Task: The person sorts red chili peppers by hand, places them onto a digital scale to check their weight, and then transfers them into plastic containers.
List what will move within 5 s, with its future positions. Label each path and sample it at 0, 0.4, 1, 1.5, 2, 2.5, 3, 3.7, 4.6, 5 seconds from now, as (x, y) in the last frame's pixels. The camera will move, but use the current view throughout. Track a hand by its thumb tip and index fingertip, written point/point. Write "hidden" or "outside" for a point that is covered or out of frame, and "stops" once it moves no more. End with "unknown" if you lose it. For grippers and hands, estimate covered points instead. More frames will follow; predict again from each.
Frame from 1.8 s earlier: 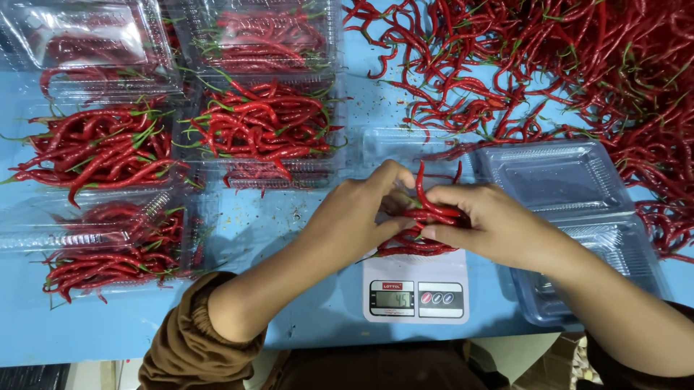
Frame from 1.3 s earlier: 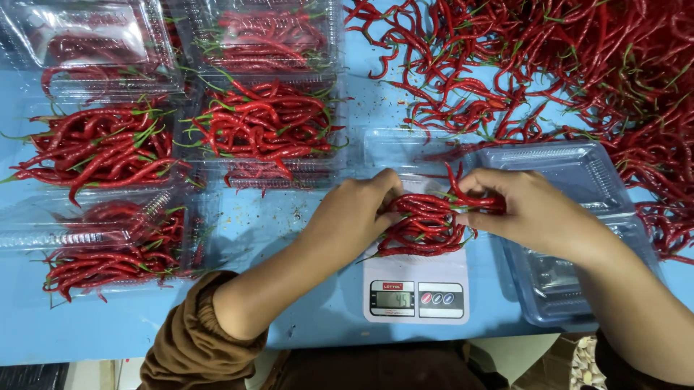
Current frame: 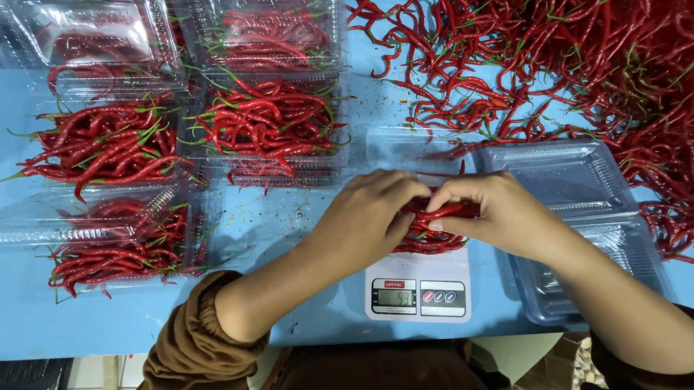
small handful of red chilies: (450, 211) (468, 214) (563, 203) (477, 219) hidden hidden hidden hidden hidden hidden
long curved red chili: hidden hidden hidden hidden (437, 236) (445, 255) (450, 258) (453, 260) (450, 256) (448, 253)
left hand: (411, 216)/(427, 192) (398, 212)/(407, 217) (382, 221)/(394, 222) (397, 232)/(397, 223) (404, 225)/(405, 186) (391, 226)/(400, 226) (404, 233)/(402, 230) (406, 238)/(398, 228) (405, 238)/(402, 228) (409, 231)/(406, 229)
right hand: (436, 226)/(429, 215) (465, 227)/(454, 213) (543, 203)/(542, 184) (492, 229)/(487, 225) (451, 263)/(452, 261) (477, 267)/(451, 254) (491, 264)/(483, 261) (494, 269)/(491, 263) (492, 259)/(485, 254) (484, 256)/(480, 251)

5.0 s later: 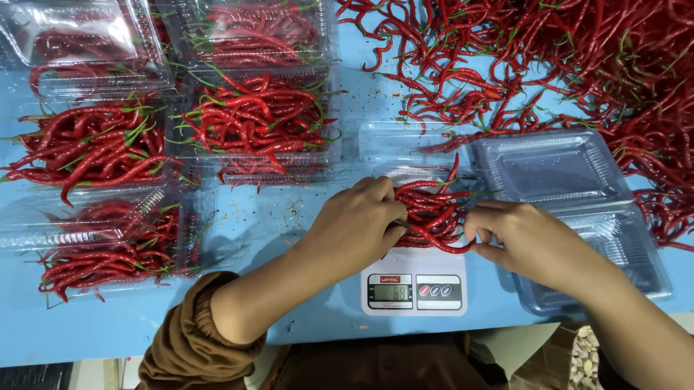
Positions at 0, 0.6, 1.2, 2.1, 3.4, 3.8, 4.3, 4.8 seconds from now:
long curved red chili: (442, 246) (456, 250) stops
bunch of long red chilies: hidden hidden hidden (461, 13) (465, 182) (445, 178) (453, 175) (437, 183)
left hand: (403, 225)/(400, 223) (404, 217)/(402, 216) (409, 201)/(413, 186) (403, 191)/(413, 188) (462, 263)/(447, 207) (440, 213)/(439, 210) (433, 206)/(434, 216) (427, 207)/(409, 217)
right hand: (480, 248)/(475, 243) (465, 222)/(475, 218) (411, 119)/(423, 57) (474, 27)/(479, 19) (493, 147)/(491, 154) (491, 146)/(479, 135) (514, 147)/(502, 134) (621, 96)/(607, 105)

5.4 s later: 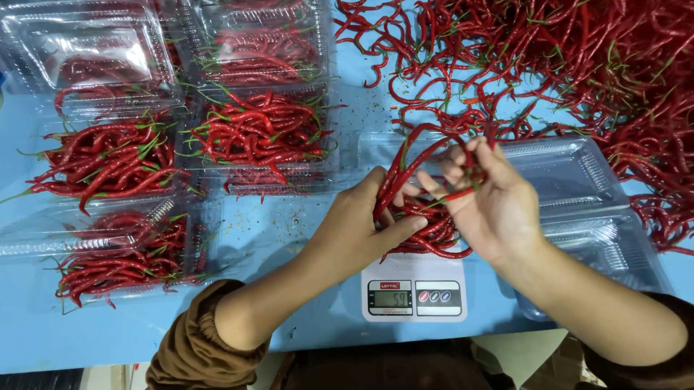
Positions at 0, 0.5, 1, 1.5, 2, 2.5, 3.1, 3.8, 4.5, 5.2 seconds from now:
bunch of long red chilies: (398, 175) (385, 164) (392, 176) (389, 176) (387, 176) (387, 175) (388, 176) (388, 177) (390, 179) (393, 181)
few curly red chilies: (477, 165) (507, 153) (448, 179) (468, 184) (437, 199) (443, 206) (452, 217) (450, 213) (449, 208) (457, 195)
left hand: (422, 222)/(402, 204) (392, 190)/(388, 202) (391, 198)/(395, 198) (391, 195)/(384, 199) (390, 196)/(384, 197) (389, 195)/(385, 198) (393, 197)/(390, 198) stops
right hand: (479, 148)/(471, 151) (503, 145)/(499, 140) (442, 202)/(442, 200) (458, 192)/(462, 183) (433, 208)/(435, 188) (439, 214)/(435, 205) (444, 222)/(443, 215) (441, 224)/(436, 216) (435, 216)/(432, 211) (466, 194)/(438, 196)

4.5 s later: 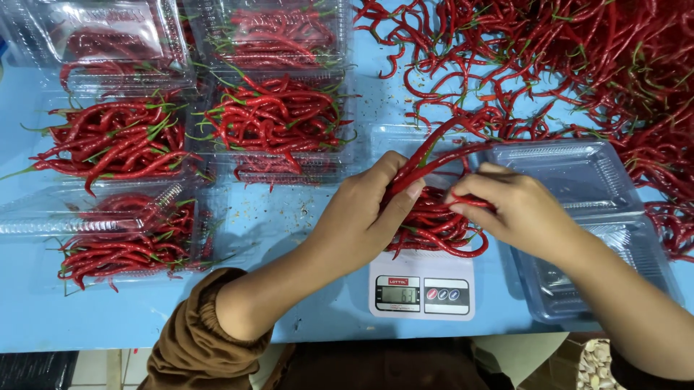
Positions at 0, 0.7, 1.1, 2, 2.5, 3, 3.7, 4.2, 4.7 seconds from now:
bunch of long red chilies: (414, 168) (417, 170) (421, 169) (421, 176) stops
few curly red chilies: (468, 202) (480, 187) (511, 214) (517, 221) (462, 215) (443, 217) (432, 218) hidden hidden
right hand: (453, 209)/(450, 204) (489, 187)/(459, 188) (498, 208)/(480, 205) (500, 229)/(478, 221) (452, 226)/(443, 223) (450, 222)/(435, 216) (443, 228)/(422, 208) (429, 227)/(420, 219) (418, 220)/(423, 228)

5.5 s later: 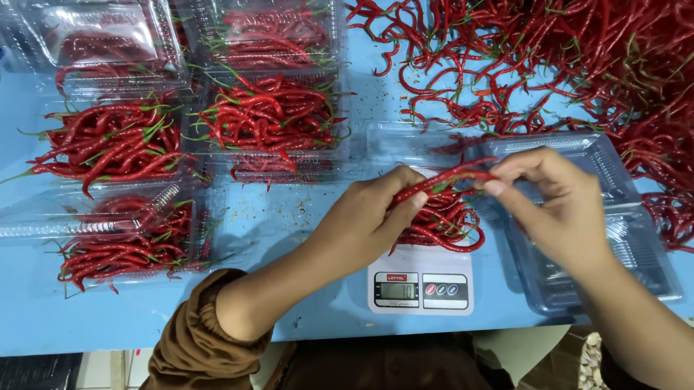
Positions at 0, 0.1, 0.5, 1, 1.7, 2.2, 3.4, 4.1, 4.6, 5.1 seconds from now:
bunch of long red chilies: (434, 182) (422, 171) (415, 164) (412, 166) (415, 173) (416, 172) (397, 165) (393, 168) (417, 169) (435, 199)
left hand: (421, 196)/(423, 197) (412, 187)/(421, 176) (406, 179)/(416, 169) (400, 183)/(403, 171) (413, 188)/(406, 192) (414, 188)/(404, 186) (407, 180)/(415, 184) (407, 181)/(414, 185) (390, 192)/(402, 187) (419, 206)/(434, 194)
right hand: (489, 187)/(497, 173) (498, 181)/(500, 170) (442, 204)/(444, 193) (435, 209)/(427, 206) (484, 176)/(479, 166) (481, 214)/(488, 207) (468, 217)/(430, 181) (404, 230)/(397, 216) (445, 224)/(431, 221) (459, 210)/(453, 201)

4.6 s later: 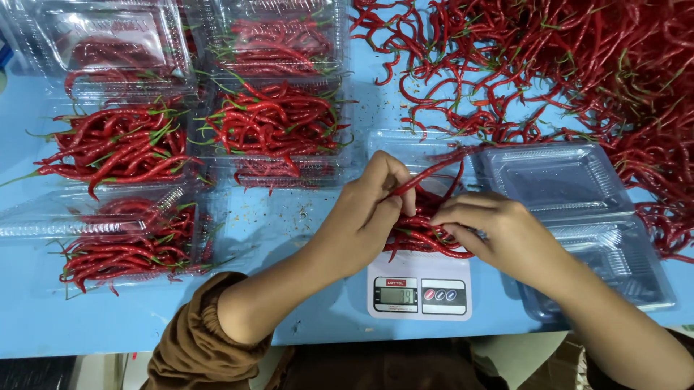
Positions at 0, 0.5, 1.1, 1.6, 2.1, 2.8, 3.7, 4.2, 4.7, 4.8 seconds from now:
bunch of long red chilies: (421, 175) (437, 205) (437, 195) stops
small bunch of red chilies: hidden hidden hidden hidden hidden hidden (412, 98) (422, 88) (470, 86) (468, 122)
left hand: (393, 198)/(406, 193) (421, 212)/(436, 200) (396, 197)/(407, 198) (407, 207)/(411, 198) (413, 210)/(419, 198) (408, 202)/(416, 195) (408, 204)/(415, 195) (408, 200)/(416, 194) (415, 201)/(428, 160) (420, 202)/(423, 157)
right hand: (446, 229)/(432, 227) (460, 216)/(454, 207) (471, 201)/(470, 195) (479, 185)/(468, 178) (470, 89)/(466, 71) (468, 84)/(471, 62) (422, 107)/(419, 100) (433, 96)/(427, 90) (488, 94)/(474, 78) (494, 126)/(474, 107)

